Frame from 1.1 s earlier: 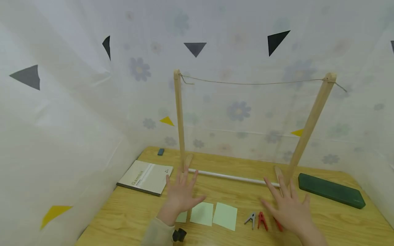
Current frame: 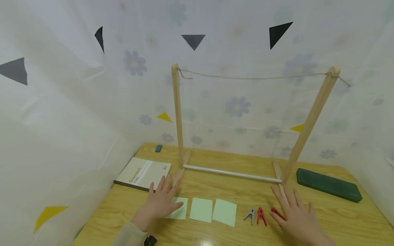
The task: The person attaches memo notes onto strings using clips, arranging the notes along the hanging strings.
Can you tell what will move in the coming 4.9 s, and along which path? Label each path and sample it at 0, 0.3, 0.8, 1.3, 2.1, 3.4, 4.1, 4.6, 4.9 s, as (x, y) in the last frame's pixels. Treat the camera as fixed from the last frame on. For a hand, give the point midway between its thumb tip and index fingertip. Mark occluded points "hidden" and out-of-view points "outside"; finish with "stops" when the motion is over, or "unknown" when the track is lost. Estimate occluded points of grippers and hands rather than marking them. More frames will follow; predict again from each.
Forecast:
red clip: (277, 214) (277, 214) (277, 214) (277, 214) (277, 215) (278, 214) (279, 210) (279, 206) (278, 204)
left hand: (183, 191) (179, 195) (176, 198) (173, 201) (172, 204) (171, 204) (172, 203) (172, 200) (173, 198)
right hand: (270, 199) (274, 201) (276, 212) (278, 222) (280, 223) (282, 222) (283, 219) (283, 214) (282, 211)

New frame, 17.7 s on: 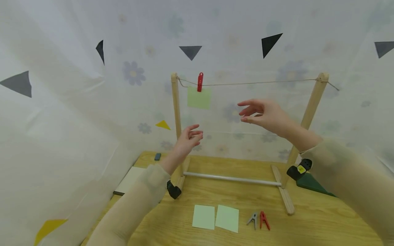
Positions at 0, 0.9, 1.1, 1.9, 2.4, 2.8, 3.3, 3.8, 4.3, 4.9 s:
left hand: (203, 129) (208, 157) (209, 164) (210, 188) (207, 198) (204, 202) (203, 208) stops
right hand: (241, 113) (253, 157) (254, 165) (256, 190) (264, 200) (269, 210) (267, 217) stops

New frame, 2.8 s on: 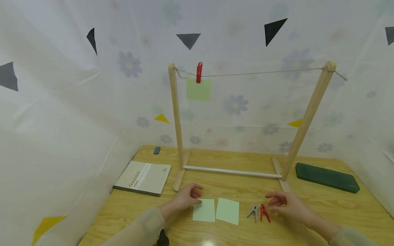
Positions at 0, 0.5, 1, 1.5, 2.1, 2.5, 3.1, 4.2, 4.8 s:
light green memo note: (204, 210) (204, 210) (204, 210) (204, 209) (204, 209) (206, 208) (206, 205) (215, 181) (214, 169)
red clip: (264, 213) (264, 213) (264, 212) (265, 212) (266, 211) (267, 211) (268, 207) (273, 177) (273, 162)
left hand: (204, 196) (203, 202) (204, 205) (204, 206) (203, 205) (204, 201) (204, 196) (210, 173) (208, 162)
right hand: (269, 203) (268, 210) (267, 212) (268, 211) (267, 212) (267, 215) (270, 210) (275, 182) (276, 165)

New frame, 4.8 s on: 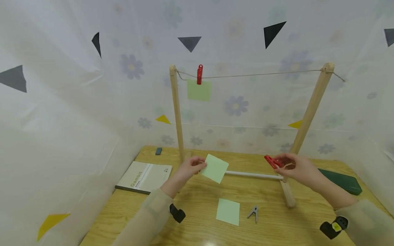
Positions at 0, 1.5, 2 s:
light green memo note: (214, 169) (227, 144) (231, 137)
red clip: (273, 162) (272, 125) (272, 117)
left hand: (209, 163) (220, 139) (224, 134)
right hand: (276, 165) (278, 122) (277, 112)

